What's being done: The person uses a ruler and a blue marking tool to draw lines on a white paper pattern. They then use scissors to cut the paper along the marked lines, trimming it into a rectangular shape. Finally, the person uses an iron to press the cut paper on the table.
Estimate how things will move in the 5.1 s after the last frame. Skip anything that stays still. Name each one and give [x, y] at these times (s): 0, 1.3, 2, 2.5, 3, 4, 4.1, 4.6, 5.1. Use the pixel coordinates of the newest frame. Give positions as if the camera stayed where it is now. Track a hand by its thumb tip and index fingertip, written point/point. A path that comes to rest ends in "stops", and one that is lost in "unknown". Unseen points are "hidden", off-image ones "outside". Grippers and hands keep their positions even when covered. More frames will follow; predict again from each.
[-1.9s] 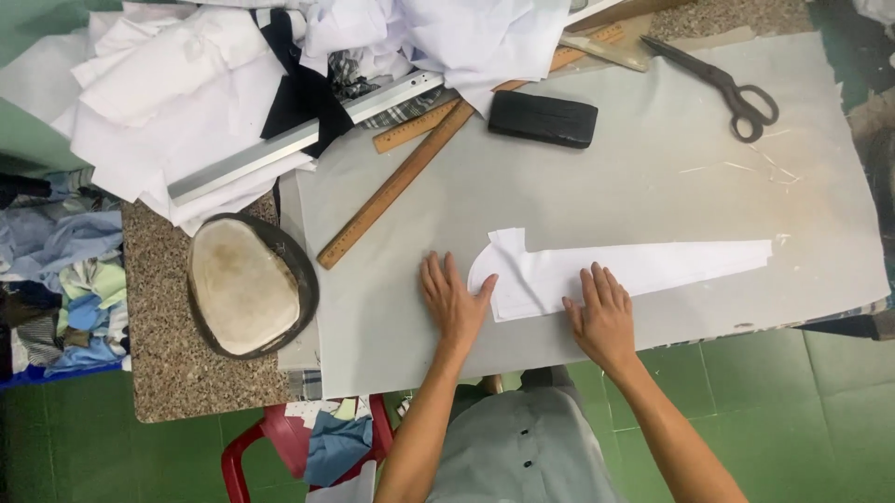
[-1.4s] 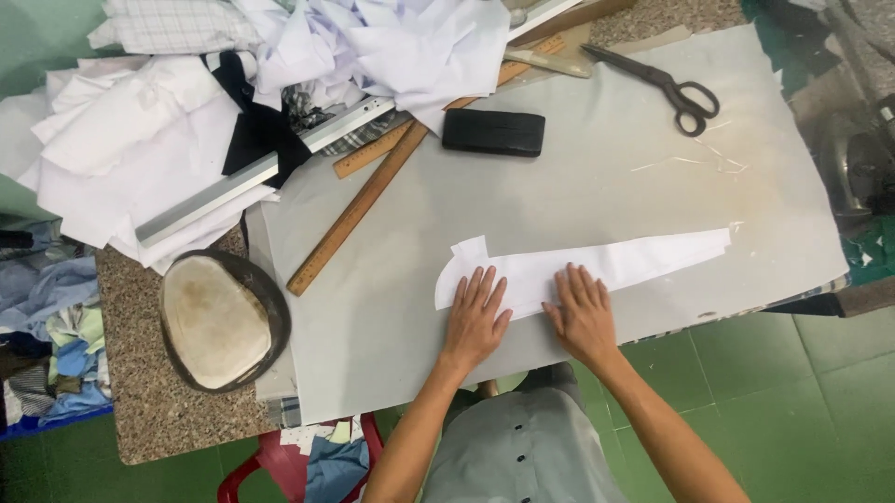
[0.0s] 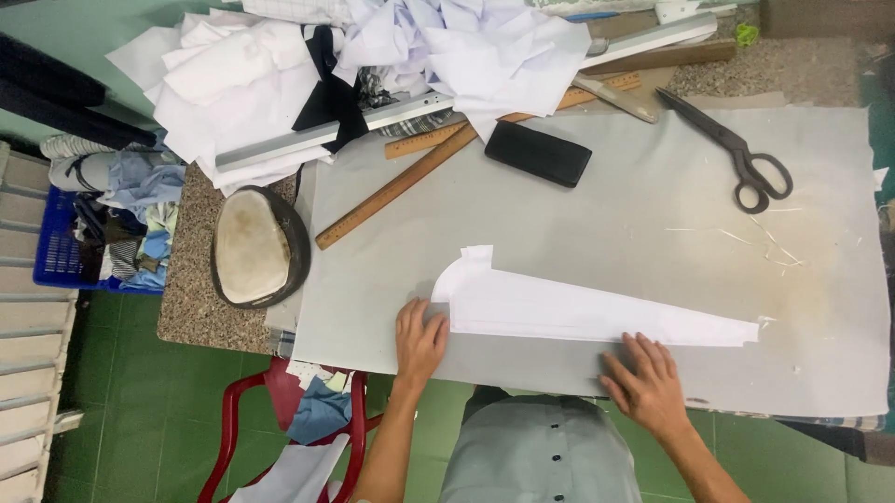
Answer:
left hand: [444, 321]/[441, 317] [458, 315]/[453, 319] [477, 322]/[456, 300] [554, 315]/[542, 282] [467, 298]/[446, 278] [494, 312]/[486, 305] stops
right hand: [600, 380]/[605, 353] [592, 371]/[599, 344] [609, 352]/[619, 323] [612, 315]/[622, 288] [610, 313]/[620, 289] [681, 327]/[704, 331] [685, 331]/[704, 327] [645, 339]/[651, 335] [740, 245]/[742, 226]

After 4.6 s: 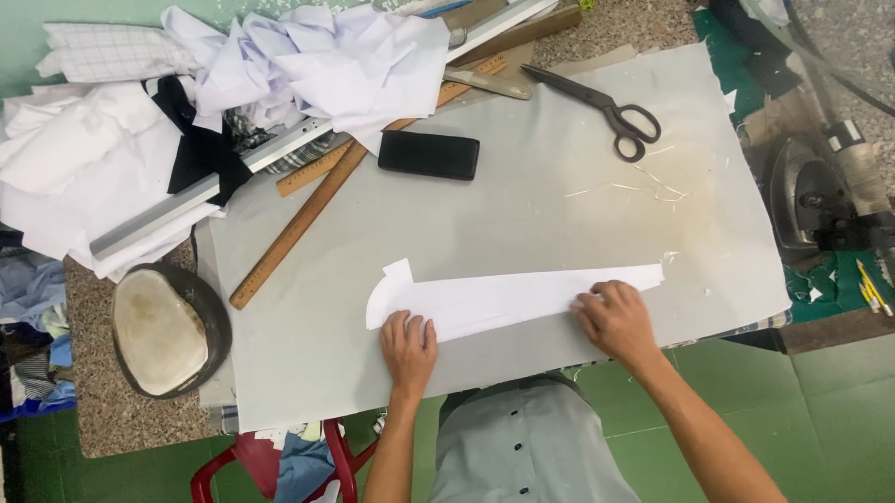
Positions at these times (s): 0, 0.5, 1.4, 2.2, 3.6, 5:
black scissors: [606, 106] [606, 106] [551, 290] [408, 404] [390, 356] [576, 170]
left hand: [427, 322]/[421, 318] [425, 323]/[417, 317] [382, 360]/[364, 346] [386, 347]/[384, 345] [374, 347]/[379, 347] [435, 222]/[435, 222]
right hand: [575, 306]/[580, 300] [631, 196]/[627, 179] [550, 348]/[552, 324] [412, 445]/[411, 444] [393, 392]/[393, 398] [593, 218]/[587, 186]

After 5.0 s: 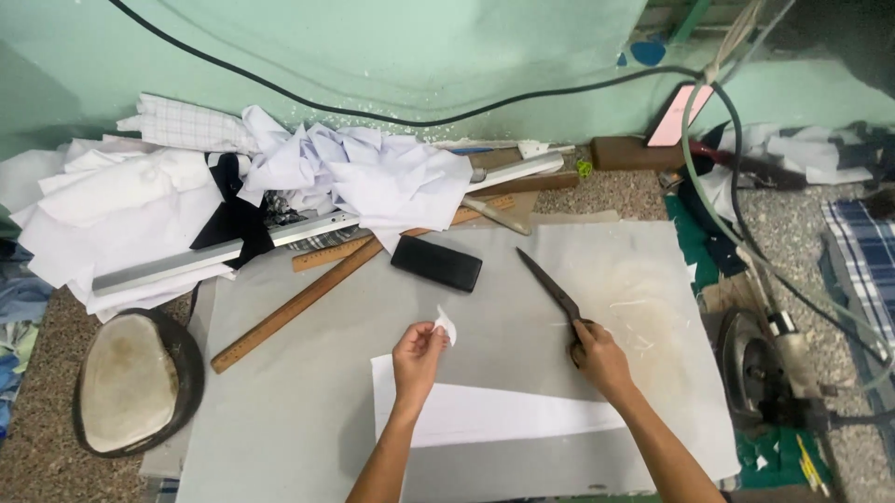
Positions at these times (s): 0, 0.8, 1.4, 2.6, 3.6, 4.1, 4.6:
dark wooden ruler: [298, 303] [298, 303] [298, 303] [212, 363] outside outside [364, 432]
blue tailor's chalk: [647, 53] [640, 53] [574, 216] [485, 379] [518, 350] [489, 334] [487, 314]
small white paper scrap: [445, 327] [531, 250] [367, 411] hidden outside hidden hidden
left hand: [440, 330]/[439, 330] [525, 255]/[525, 257] [368, 417]/[366, 419] [206, 382]/[214, 369] outside outside [370, 431]/[377, 418]
right hand: [578, 352]/[575, 321] [631, 102]/[647, 55] [580, 221]/[580, 215] [489, 385]/[493, 377] [520, 349]/[519, 344] [491, 333]/[492, 327] [488, 314]/[489, 310]

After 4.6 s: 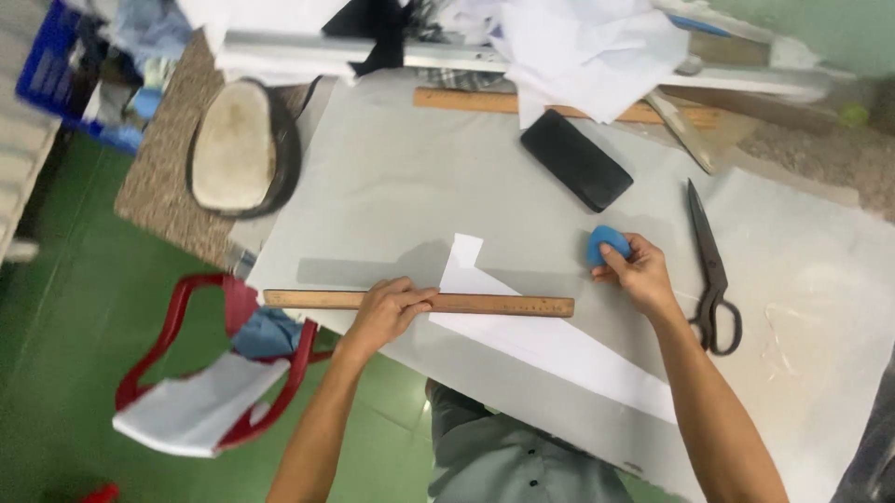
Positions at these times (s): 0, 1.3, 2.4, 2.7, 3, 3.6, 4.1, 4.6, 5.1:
dark wooden ruler: [420, 302] [416, 289] [415, 288] [415, 289] [414, 289] [416, 287] [455, 286] [524, 410] [518, 424]
blue tailor's chalk: [607, 246] [569, 397] [570, 374] [571, 373] [568, 362] [572, 367] [646, 368] [588, 345] [580, 342]
left hand: [426, 303]/[437, 295] [415, 289]/[436, 290] [416, 291]/[437, 291] [417, 292]/[437, 291] [416, 290]/[438, 291] [415, 290]/[436, 290] [444, 312]/[439, 284] [528, 424]/[517, 396] [525, 426]/[514, 397]
right hand: [605, 246]/[606, 242] [558, 401]/[580, 398] [557, 380]/[589, 372] [558, 378]/[589, 369] [559, 370]/[581, 356] [565, 376]/[585, 355] [641, 377]/[655, 349] [585, 358]/[592, 325] [573, 356]/[585, 323]

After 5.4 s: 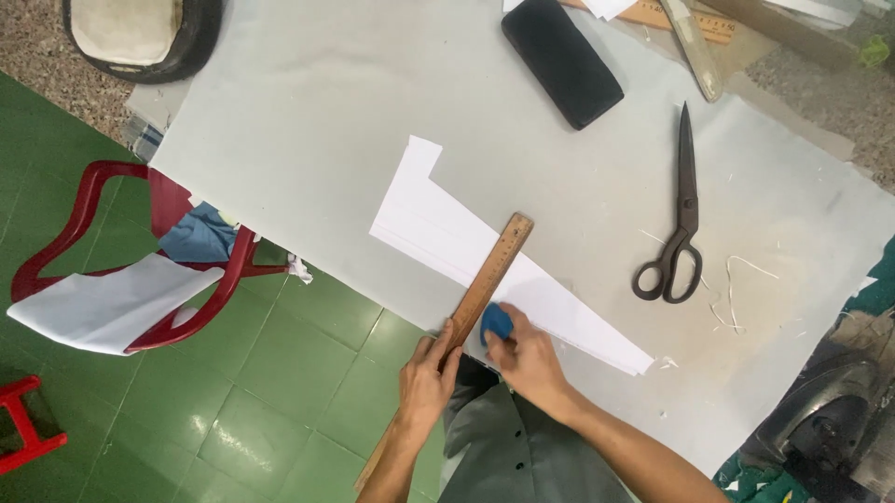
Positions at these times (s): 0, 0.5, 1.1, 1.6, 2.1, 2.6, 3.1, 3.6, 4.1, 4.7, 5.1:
dark wooden ruler: [447, 345] [380, 301] [438, 277] [433, 271] [433, 271] [431, 270] [416, 261] [403, 269] [278, 254] [306, 311] [309, 312]
blue tailor's chalk: [496, 323] [605, 271] [578, 270] [510, 284] [506, 285] [505, 288] [430, 249] [400, 187] [467, 174] [420, 172] [402, 179]
left hand: [457, 351]/[449, 320] [352, 296]/[354, 294] [416, 260]/[421, 269] [417, 260]/[422, 270] [417, 261]/[422, 271] [416, 262]/[422, 270] [416, 258]/[424, 265] [395, 267]/[402, 267] [279, 277]/[258, 251] [334, 291]/[327, 271] [337, 293]/[330, 271]
right hand: [489, 338]/[500, 303] [602, 288]/[629, 258] [566, 276]/[577, 271] [510, 290]/[514, 284] [506, 292]/[512, 288] [507, 295]/[513, 291] [432, 253]/[440, 252] [398, 196]/[407, 192] [463, 181]/[474, 167] [418, 182]/[425, 174] [406, 189]/[407, 166]

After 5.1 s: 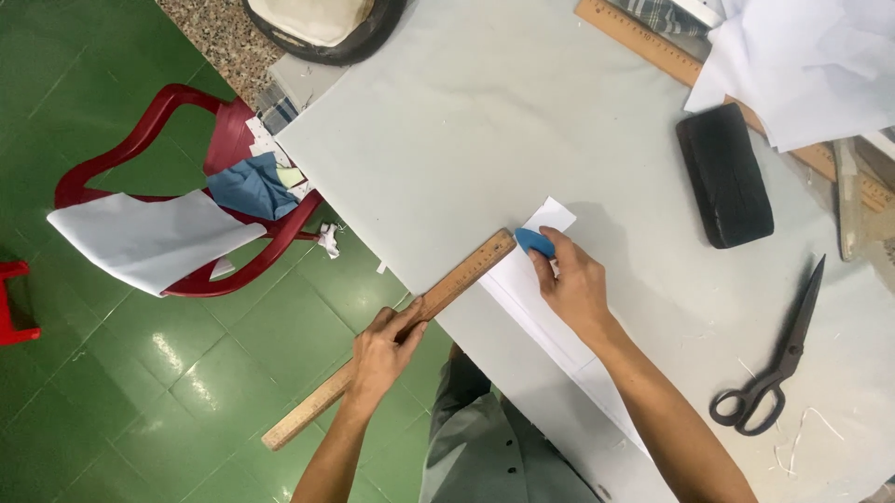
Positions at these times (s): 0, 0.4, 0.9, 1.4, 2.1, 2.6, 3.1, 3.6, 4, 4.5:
dark wooden ruler: [392, 337] [390, 341] [401, 355] [469, 437] [466, 439] [450, 360] [547, 321] [550, 318] [551, 317] [548, 308]
blue tailor's chalk: [534, 243] [517, 234] [646, 328] [649, 372] [619, 351] [674, 370] [718, 372] [683, 348] [623, 310] [539, 245]
left hand: [422, 325]/[423, 301] [425, 328]/[423, 303] [426, 341]/[424, 319] [501, 422]/[499, 399] [503, 424]/[498, 395] [440, 376]/[439, 352] [533, 303]/[531, 310] [539, 304]/[535, 308] stops
right hand: [534, 253]/[544, 233] [523, 244]/[522, 224] [646, 337]/[656, 316] [646, 386]/[666, 361] [618, 359]/[630, 342] [677, 379]/[687, 362] [712, 380]/[739, 362] [677, 357]/[699, 339] [620, 321]/[635, 296] [540, 255]/[544, 230]

